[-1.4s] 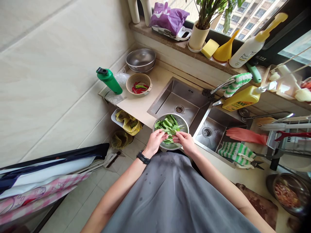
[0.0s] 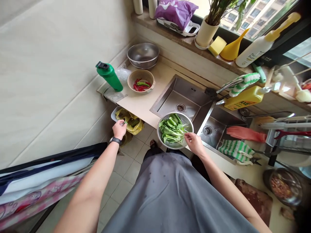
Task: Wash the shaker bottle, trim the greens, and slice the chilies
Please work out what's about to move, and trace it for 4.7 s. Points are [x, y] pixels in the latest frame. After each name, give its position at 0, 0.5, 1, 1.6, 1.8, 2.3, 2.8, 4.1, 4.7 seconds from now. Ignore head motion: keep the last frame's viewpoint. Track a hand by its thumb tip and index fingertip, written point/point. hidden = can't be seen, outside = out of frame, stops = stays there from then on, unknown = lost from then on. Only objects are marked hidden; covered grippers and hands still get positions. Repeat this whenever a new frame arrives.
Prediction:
left hand: [126, 124]/[124, 121] [163, 140]/[166, 138] [166, 141]/[168, 140] [175, 135]/[174, 135] [169, 132]/[168, 132] [174, 138]/[172, 138] [174, 141]/[173, 140] unknown
right hand: [185, 136]/[183, 136] [171, 138]/[171, 139] [172, 137]/[172, 139] [175, 138]/[174, 139] [175, 139]/[174, 138] [173, 139]/[174, 137] [172, 141]/[171, 137] [183, 137]/[180, 135] [187, 125]/[185, 126]

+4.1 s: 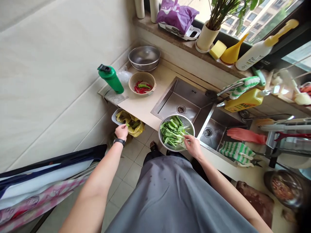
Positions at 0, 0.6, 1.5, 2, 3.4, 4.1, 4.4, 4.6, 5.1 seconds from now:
right hand: [184, 139]/[182, 137] [188, 127]/[187, 129] [196, 136]/[195, 138] [189, 136]/[187, 140] [171, 141]/[176, 147] [133, 127]/[134, 127] [122, 131]/[122, 130] [124, 127]/[125, 127] [125, 124]/[125, 125]

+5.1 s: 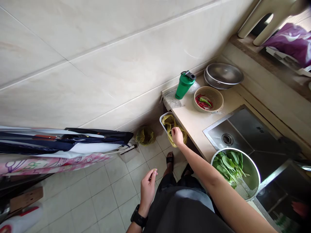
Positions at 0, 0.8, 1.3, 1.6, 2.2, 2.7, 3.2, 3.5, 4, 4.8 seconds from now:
bunch of leafy greens: [230, 167] [233, 167] [226, 164] [228, 164] [223, 162] [223, 162] [229, 164] [227, 163] [224, 162] [239, 166]
left hand: [156, 171]/[158, 170] [241, 184]/[238, 183] [234, 182]/[233, 179] [235, 183]/[235, 180] [233, 184]/[226, 184] [228, 176]/[226, 177] [236, 175]/[236, 173] [231, 177]/[232, 175] [227, 177]/[224, 175] [250, 183]/[241, 179]
right hand: [172, 130]/[171, 131] [251, 182]/[247, 176] [247, 173]/[242, 169] [252, 173]/[245, 168] [238, 178]/[233, 176] [235, 177]/[233, 177] [244, 181]/[243, 182] [241, 179]/[235, 177] [233, 178]/[228, 172] [261, 192]/[250, 184]

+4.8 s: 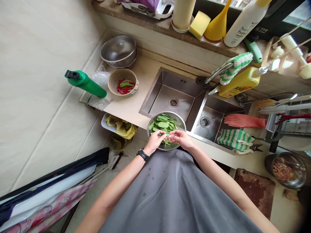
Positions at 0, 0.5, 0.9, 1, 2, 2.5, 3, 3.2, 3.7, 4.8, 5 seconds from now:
bunch of leafy greens: [164, 126] [164, 126] [164, 126] [164, 126] [165, 126] [164, 126] [163, 131] [162, 131] stops
left hand: [167, 134]/[166, 134] [168, 138]/[169, 140] [168, 136]/[170, 138] [169, 136]/[170, 138] [170, 134]/[172, 133] [165, 138]/[168, 137] [121, 131]/[123, 130] [122, 130]/[123, 129] [157, 140]/[158, 140] [156, 139]/[153, 133] [166, 140]/[170, 131]
right hand: [170, 137]/[169, 135] [170, 139]/[169, 140] [172, 137]/[173, 142] [171, 137]/[173, 142] [181, 133]/[181, 135] [168, 135]/[168, 137] [169, 127]/[166, 125] [171, 127]/[169, 124] [158, 138]/[161, 124] [163, 138]/[163, 127] [167, 138]/[164, 130]

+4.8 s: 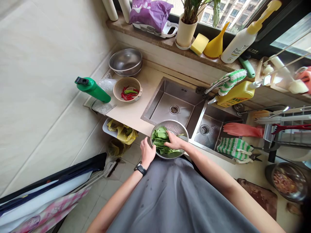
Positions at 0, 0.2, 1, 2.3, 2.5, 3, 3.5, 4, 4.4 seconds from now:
left hand: [157, 145]/[155, 139] [168, 146]/[171, 137] [169, 138]/[171, 133] [150, 141]/[152, 142] [152, 140]/[154, 143] [153, 141]/[154, 142] stops
right hand: [164, 145]/[164, 133] [168, 145]/[165, 137] [169, 131]/[169, 133] [168, 150]/[166, 130] [167, 153]/[165, 131] [170, 143]/[166, 130] [168, 148]/[164, 131] [158, 144]/[157, 138] [168, 137]/[166, 127]

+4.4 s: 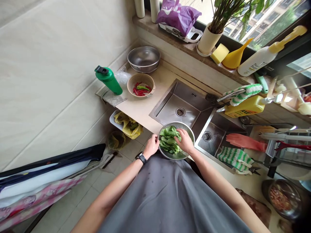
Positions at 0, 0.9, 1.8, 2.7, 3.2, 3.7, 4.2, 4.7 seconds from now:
bunch of leafy greens: [171, 140] [175, 142] [181, 139] [180, 139] [181, 140] [188, 138] [173, 142] [175, 140]
left hand: [159, 140]/[159, 138] [166, 141]/[170, 137] [168, 137]/[169, 138] [167, 139]/[168, 139] [164, 132]/[166, 134] [169, 136]/[172, 138] [162, 140]/[166, 143] [167, 142]/[168, 137]
right hand: [175, 138]/[174, 128] [178, 139]/[177, 135] [189, 137]/[186, 134] [190, 139]/[187, 135] [192, 140]/[189, 137] [199, 139]/[198, 136] [181, 140]/[176, 133] [180, 146]/[180, 149]

